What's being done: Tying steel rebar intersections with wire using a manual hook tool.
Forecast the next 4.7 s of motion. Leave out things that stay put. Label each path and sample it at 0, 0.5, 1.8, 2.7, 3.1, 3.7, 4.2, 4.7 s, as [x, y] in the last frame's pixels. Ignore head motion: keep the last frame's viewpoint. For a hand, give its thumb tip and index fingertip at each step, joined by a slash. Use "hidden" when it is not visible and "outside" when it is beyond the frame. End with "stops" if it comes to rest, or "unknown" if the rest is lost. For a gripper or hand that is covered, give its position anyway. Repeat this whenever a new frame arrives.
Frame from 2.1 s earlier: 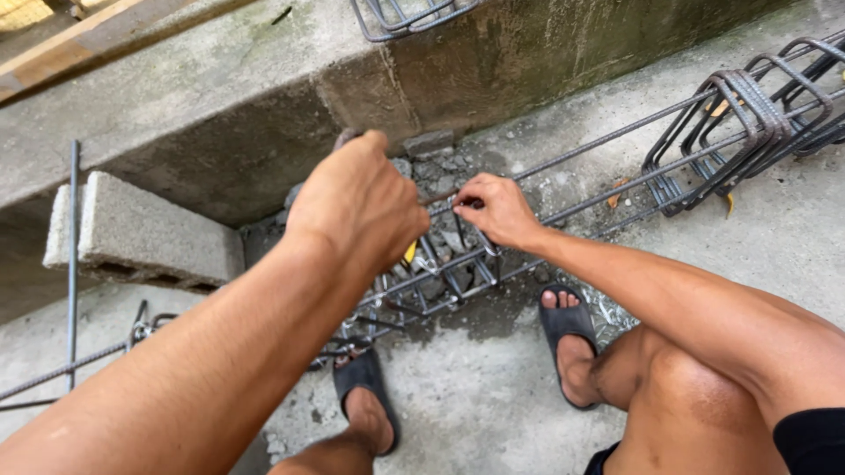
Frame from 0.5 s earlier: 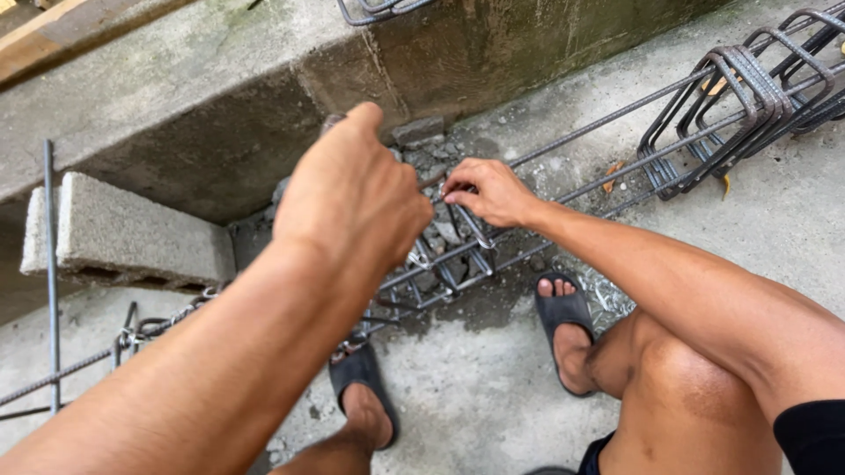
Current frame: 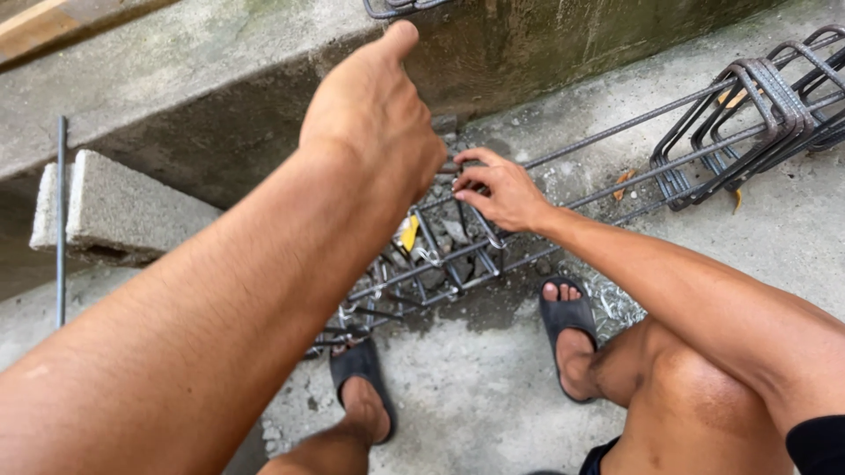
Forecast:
rusty rebar hook tool with loop handle: [445, 168] [420, 172] [402, 180] [418, 199] [397, 176] [396, 174] [445, 181] [423, 183]
left hand: [368, 181]/[352, 161] [375, 150]/[348, 154] [342, 193]/[307, 213] [347, 211]/[313, 224] [346, 194]/[302, 221] [342, 177]/[309, 202] [375, 177]/[338, 189] [352, 192]/[321, 204]
right hand: [462, 194]/[459, 192] [459, 196]/[454, 192] [466, 198]/[465, 177] [454, 207]/[452, 172] [459, 205]/[450, 172] [462, 204]/[449, 178] [452, 212]/[450, 179] [455, 202]/[455, 180]

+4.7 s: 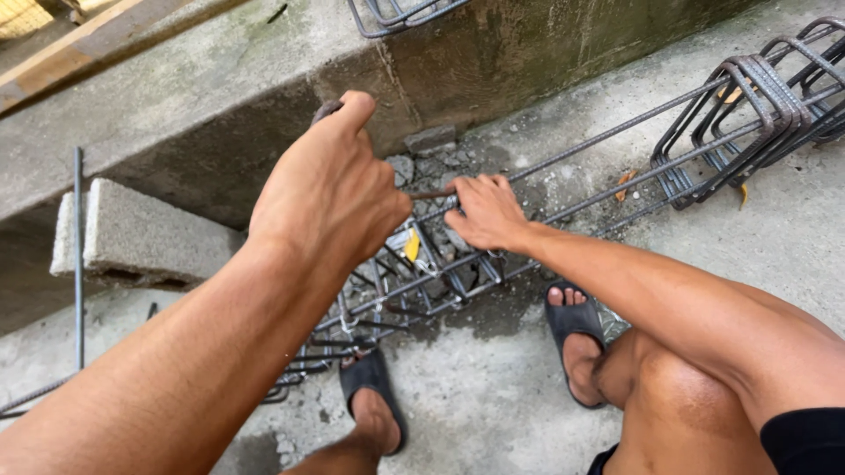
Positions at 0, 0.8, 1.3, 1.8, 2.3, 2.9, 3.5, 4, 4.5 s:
rusty rebar hook tool with loop handle: [417, 195] [424, 223] [421, 212] [417, 199] [413, 186] [376, 175] [398, 193] [355, 183] [300, 271]
short silver tie wire: hidden hidden hidden hidden hidden [439, 206] [455, 205] [459, 206] hidden
left hand: [350, 205]/[320, 217] [370, 294]/[348, 281] [422, 175]/[411, 140] [488, 189]/[482, 161] [399, 135]/[390, 146] [411, 121]/[335, 111] [374, 179]/[340, 161] [330, 123]/[306, 142] [365, 252]/[381, 260]
right hand: [455, 212]/[455, 190] [463, 220]/[457, 193] [464, 208]/[468, 213] [457, 212]/[461, 195] [444, 208]/[443, 203] [445, 225]/[440, 197] [458, 214]/[453, 199] [455, 214]/[456, 199] [458, 231]/[444, 196]

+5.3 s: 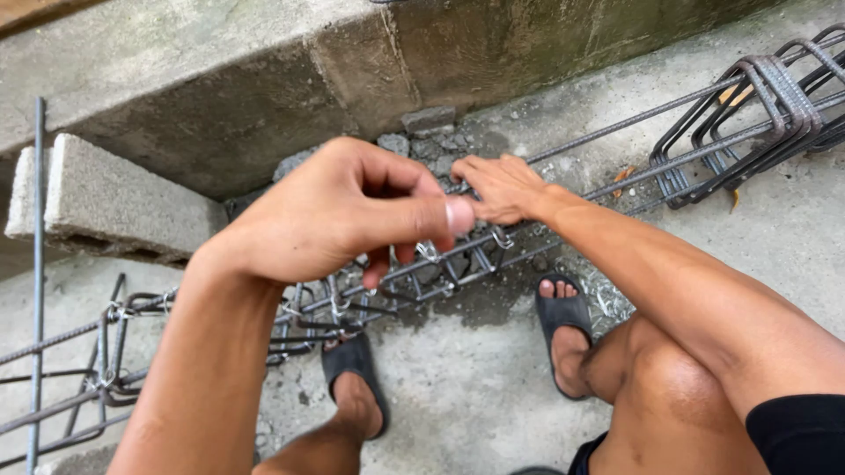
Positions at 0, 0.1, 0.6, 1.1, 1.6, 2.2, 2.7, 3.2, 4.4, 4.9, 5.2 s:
rusty rebar hook tool with loop handle: [357, 249] [365, 246] [396, 235] [460, 243] [402, 159] [372, 128] [358, 161] [390, 192] [429, 116] [352, 98] [329, 104]
left hand: [457, 220]/[439, 250] [450, 205]/[439, 239] [388, 139]/[427, 157] [453, 330]/[494, 179] [467, 218]/[380, 109] [449, 107]/[331, 138] [370, 72]/[291, 168] [380, 104]/[366, 185] [451, 185]/[393, 20] [316, 67]/[255, 47] [278, 64]/[235, 61]
right hand: [451, 207]/[459, 179] [457, 200]/[462, 178] [464, 203]/[464, 181] [461, 200]/[472, 202] [456, 202]/[466, 185] [453, 203]/[455, 180] [456, 202]/[456, 178] [452, 195]/[454, 173] [450, 206]/[461, 177] [447, 209]/[457, 179] [452, 226]/[451, 179]

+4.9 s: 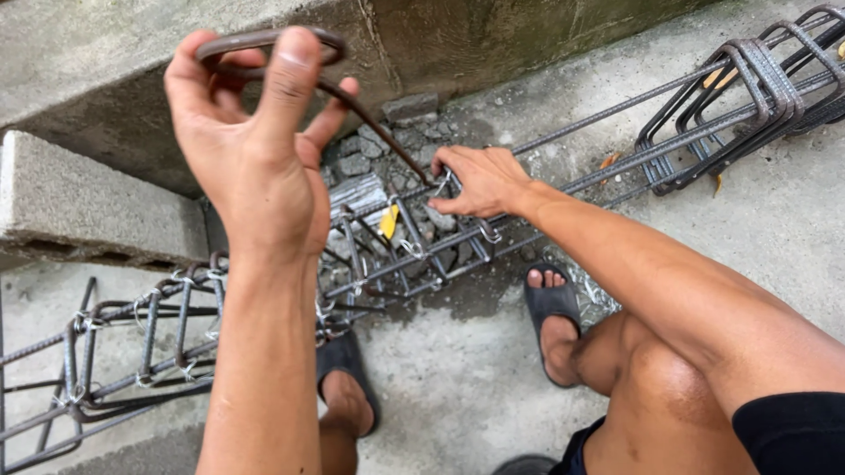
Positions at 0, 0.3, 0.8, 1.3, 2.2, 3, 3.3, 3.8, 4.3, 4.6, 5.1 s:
rusty rebar hook tool with loop handle: [330, 90] [305, 96] [314, 147] [308, 161] [403, 228] [297, 187] [291, 207] [320, 242] [307, 243] [305, 223] [391, 145]
left hand: [289, 56]/[221, 33] [247, 52]/[200, 50] [252, 132]/[248, 132] [273, 151]/[244, 147] [399, 241]/[392, 222] [232, 153]/[242, 189] [182, 177]/[223, 237] [217, 248]/[232, 253] [231, 238]/[235, 237] [249, 205]/[250, 194] [372, 96]/[358, 83]
right hand: [434, 204]/[444, 173] [440, 221]/[437, 173] [443, 226]/[432, 163] [452, 221]/[430, 165] [452, 221]/[431, 168] [444, 222]/[435, 173] [442, 222]/[436, 171] [439, 214]/[438, 164] [444, 215]/[440, 172] [441, 218]/[443, 175] [448, 220]/[437, 177]

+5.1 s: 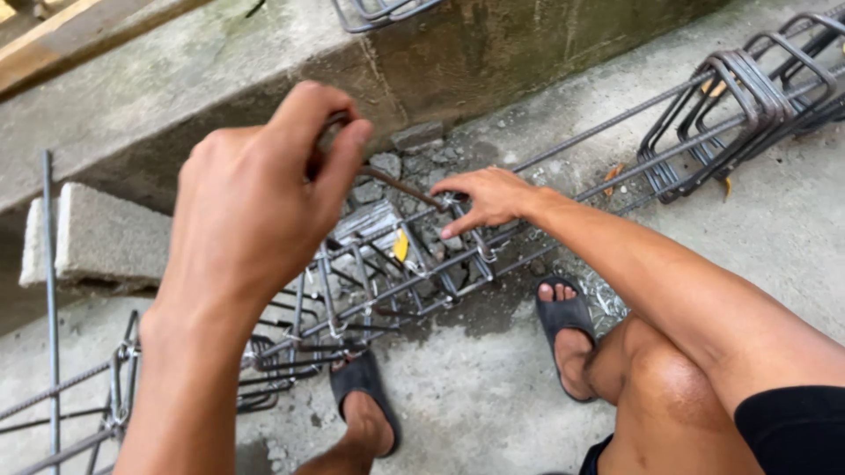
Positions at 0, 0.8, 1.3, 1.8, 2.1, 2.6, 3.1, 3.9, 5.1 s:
rusty rebar hook tool with loop handle: [372, 172] [370, 220] [411, 239] [397, 232] [405, 226] [377, 242] [361, 246] [362, 248] [461, 292]
left hand: [353, 131]/[341, 121] [340, 251]/[360, 208] [360, 416]/[392, 242] [288, 263]/[332, 216] [299, 274]/[337, 224] [359, 310]/[319, 251] [364, 308]/[307, 265] [393, 285]/[322, 283] [468, 413]/[503, 366]
right hand: [448, 235]/[437, 195] [442, 227]/[439, 207] [441, 228]/[433, 207] [439, 229]/[431, 207] [440, 233]/[431, 206] [442, 242]/[441, 202] [444, 245]/[442, 202] [434, 231]/[441, 192] [431, 220]/[442, 193]

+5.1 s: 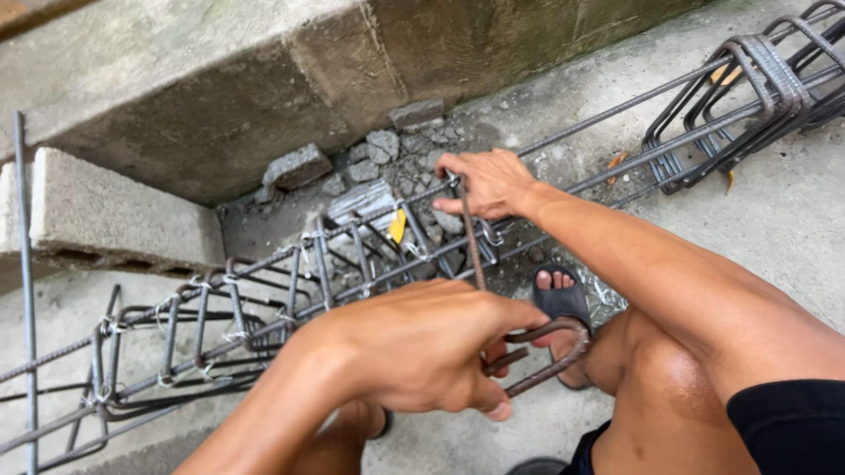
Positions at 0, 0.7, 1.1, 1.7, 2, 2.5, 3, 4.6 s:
rusty rebar hook tool with loop handle: [481, 284] [478, 277] [572, 268] [435, 68] [417, 77] [360, 124] [283, 174] hidden
short silver tie wire: [454, 181] [447, 184] [433, 183] [440, 182] [442, 181] [447, 181] stops
left hand: [490, 415]/[524, 364] [516, 403]/[546, 352] [563, 361]/[565, 254] [488, 96]/[423, 53] [485, 89]/[409, 77] [397, 107]/[328, 148] [205, 147]/[224, 237] unknown
right hand: [435, 204]/[447, 176] [437, 198]/[448, 176] [433, 204]/[440, 172] [430, 205]/[449, 173] [433, 203]/[446, 168] [429, 204]/[444, 169] [426, 207]/[442, 172] [694, 225]/[686, 226]

